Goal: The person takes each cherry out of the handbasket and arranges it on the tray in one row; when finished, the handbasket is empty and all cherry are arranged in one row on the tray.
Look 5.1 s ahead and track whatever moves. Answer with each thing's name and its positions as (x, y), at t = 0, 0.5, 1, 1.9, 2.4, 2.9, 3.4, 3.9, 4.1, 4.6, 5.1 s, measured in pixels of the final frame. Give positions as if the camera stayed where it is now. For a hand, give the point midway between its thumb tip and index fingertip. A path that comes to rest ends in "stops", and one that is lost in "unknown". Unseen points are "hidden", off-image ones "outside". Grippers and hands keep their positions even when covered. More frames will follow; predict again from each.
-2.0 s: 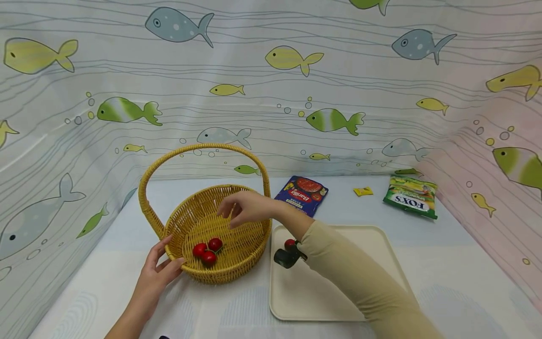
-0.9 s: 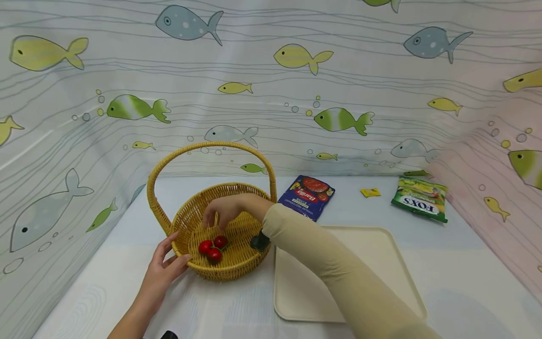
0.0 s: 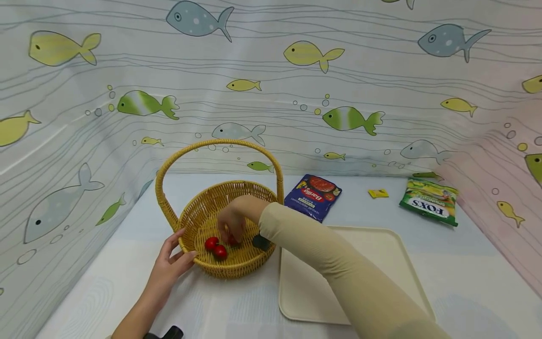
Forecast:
red cherry: (233, 240) (231, 227) (251, 220) (321, 225) (351, 239) (358, 248) (353, 250) stops
right hand: (228, 242) (224, 232) (241, 225) (311, 229) (340, 243) (349, 251) (343, 253) (340, 253) (341, 251) (337, 237) (315, 228)

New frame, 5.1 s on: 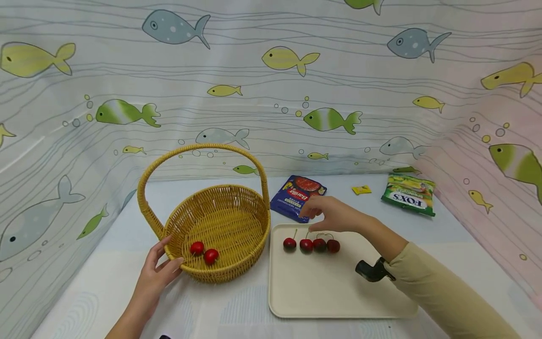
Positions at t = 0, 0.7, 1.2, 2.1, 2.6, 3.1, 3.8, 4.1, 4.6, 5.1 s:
red cherry: (196, 249) (196, 249) (196, 249) (196, 249) (196, 248) (195, 247) (202, 242) (205, 230) (229, 224) (273, 221)
right hand: (300, 226) (264, 224) (233, 230) (197, 241) (197, 251) (190, 250) (198, 250) (199, 238) (227, 229) (270, 224)

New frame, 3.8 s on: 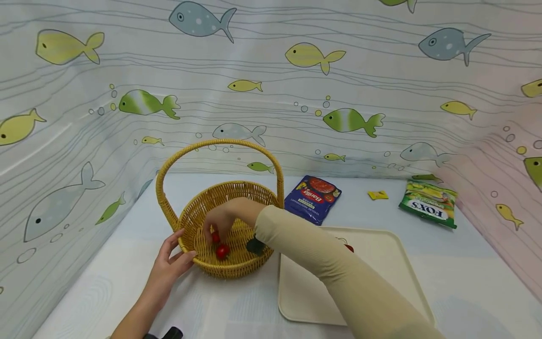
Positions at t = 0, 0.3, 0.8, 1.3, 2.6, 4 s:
red cherry: (215, 236) (218, 225) (244, 222) (289, 222) (376, 244) (367, 252)
right hand: (212, 244) (213, 233) (242, 227) (286, 225) (364, 251) (361, 256)

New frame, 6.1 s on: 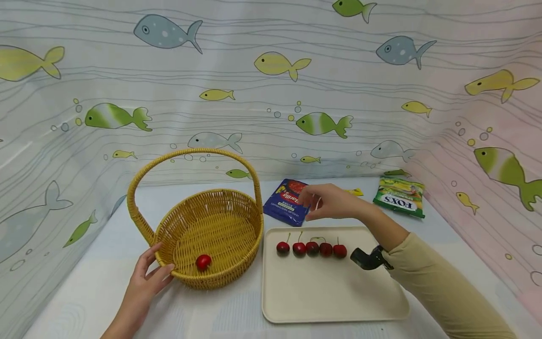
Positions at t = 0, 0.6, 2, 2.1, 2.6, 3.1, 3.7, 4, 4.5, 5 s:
red cherry: (203, 263) (203, 263) (203, 263) (203, 263) (205, 262) (209, 256) (234, 231) (262, 233) (310, 231) (347, 235)
right hand: (298, 214) (249, 214) (193, 256) (194, 258) (201, 264) (205, 259) (228, 233) (258, 236) (303, 238) (334, 238)

